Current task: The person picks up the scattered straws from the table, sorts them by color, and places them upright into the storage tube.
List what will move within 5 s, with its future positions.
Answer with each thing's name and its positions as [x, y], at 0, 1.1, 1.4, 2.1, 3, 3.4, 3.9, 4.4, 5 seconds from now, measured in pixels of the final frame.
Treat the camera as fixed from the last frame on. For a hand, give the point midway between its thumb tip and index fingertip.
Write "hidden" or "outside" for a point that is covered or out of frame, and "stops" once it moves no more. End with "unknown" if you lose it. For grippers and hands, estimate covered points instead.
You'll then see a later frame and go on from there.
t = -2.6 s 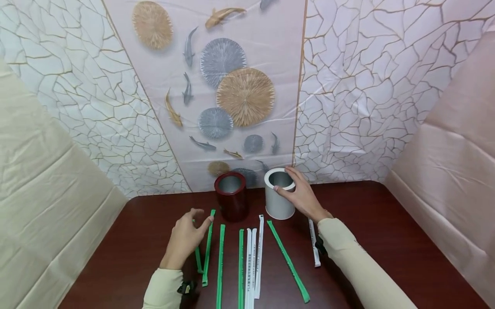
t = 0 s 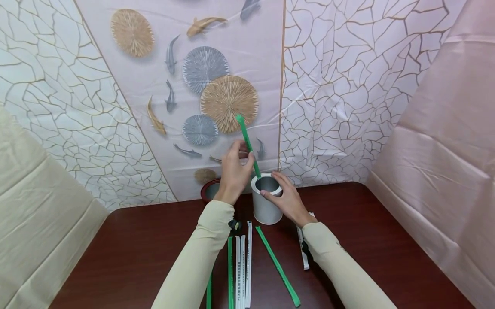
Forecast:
green wrapped straw: [250, 151] [279, 187] stops
green wrapped straw: [196, 258] [196, 258] [196, 258] [196, 256] [187, 218] [217, 177] [253, 146] [272, 175] [270, 174]
left hand: [257, 149] [238, 182] [206, 204] [199, 249] [195, 212] [223, 175] [261, 148] [274, 173] [248, 176]

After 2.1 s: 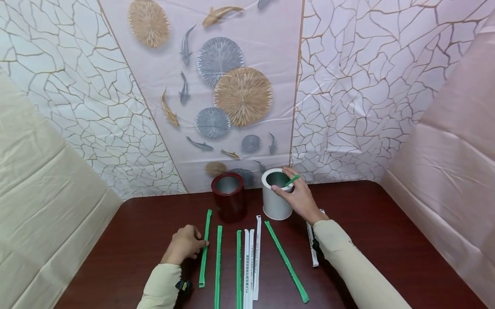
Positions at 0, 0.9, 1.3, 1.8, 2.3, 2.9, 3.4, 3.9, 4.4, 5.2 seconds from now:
green wrapped straw: [206, 248] [198, 210] [229, 171] [266, 141] [284, 171] stops
left hand: [209, 241] [206, 205] [235, 170] [273, 143] [285, 169] [259, 172] [225, 238] [221, 261] [222, 263] [217, 262]

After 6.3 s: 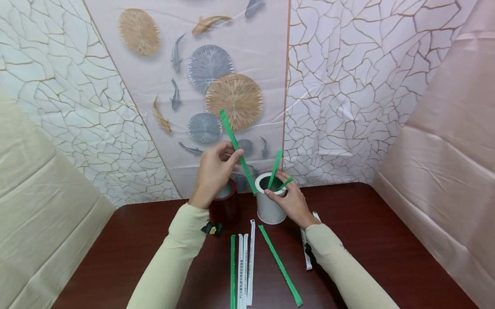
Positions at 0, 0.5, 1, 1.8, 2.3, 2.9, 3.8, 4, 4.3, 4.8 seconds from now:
green wrapped straw: [239, 153] [256, 163] [257, 178] stops
green wrapped straw: [233, 276] [233, 276] [233, 276] [233, 276] [227, 275] [225, 260] [252, 155] [255, 169] [255, 177] [261, 182]
left hand: [248, 152] [262, 159] [255, 162] [233, 233] [232, 261] [235, 240] [250, 140] [255, 155] [261, 173] [255, 174]

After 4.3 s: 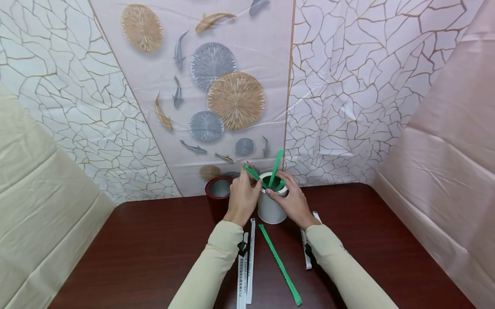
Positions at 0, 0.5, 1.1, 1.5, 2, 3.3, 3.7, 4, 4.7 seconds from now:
green wrapped straw: [280, 264] [280, 264] [280, 264] [281, 266] [275, 256] [278, 165] [281, 172] stops
left hand: [262, 172] [257, 173] [273, 238] [277, 245] [276, 233] [284, 157] [285, 170] [279, 156] [234, 164]

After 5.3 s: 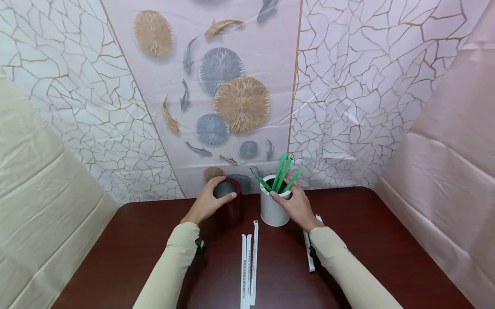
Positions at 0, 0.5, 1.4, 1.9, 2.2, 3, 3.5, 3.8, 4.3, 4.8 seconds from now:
white wrapped straw: hidden [339, 257] [337, 255] [335, 252] [323, 223] [238, 160] [219, 195] [213, 201] stops
right hand: [280, 184] [294, 187] [334, 242] [333, 238] [322, 212] [241, 155] [226, 195] [246, 200] [301, 202] [313, 226]

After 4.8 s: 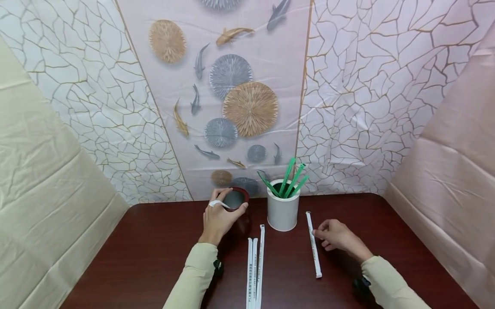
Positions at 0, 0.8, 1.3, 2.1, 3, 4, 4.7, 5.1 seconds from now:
white wrapped straw: [313, 244] [315, 237] [308, 186] [235, 162] [235, 189] stops
white wrapped straw: [261, 266] [261, 266] [261, 266] [261, 266] [261, 266] [262, 264] [270, 260] [266, 195]
right hand: [320, 231] [318, 226] [313, 179] [241, 158] [245, 182] [267, 253] [275, 245] [270, 188]

